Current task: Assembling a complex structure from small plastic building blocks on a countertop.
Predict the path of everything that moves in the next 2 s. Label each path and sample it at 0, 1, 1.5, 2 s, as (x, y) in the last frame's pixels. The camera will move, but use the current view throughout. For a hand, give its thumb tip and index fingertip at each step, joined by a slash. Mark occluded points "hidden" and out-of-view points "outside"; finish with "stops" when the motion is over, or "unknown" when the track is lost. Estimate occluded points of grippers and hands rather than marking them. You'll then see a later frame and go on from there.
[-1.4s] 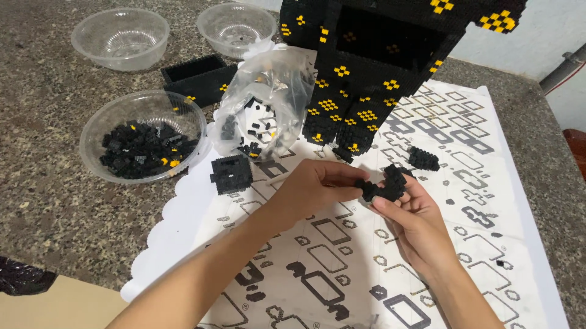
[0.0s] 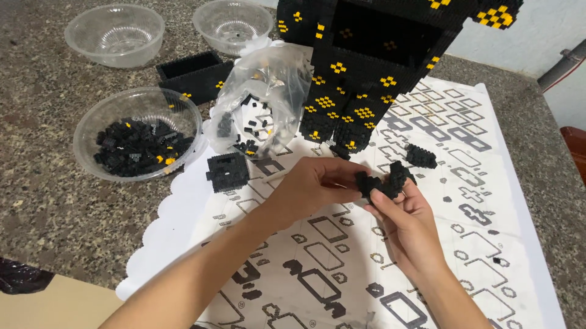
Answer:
small black block assembly: (383, 184) (371, 192) stops
left hand: (361, 198)/(372, 172) (355, 168)/(361, 178) (355, 192)/(370, 181) (350, 190)/(360, 183)
right hand: (375, 194)/(382, 184) (363, 198)/(364, 183) (361, 203)/(363, 185) (368, 206)/(366, 182)

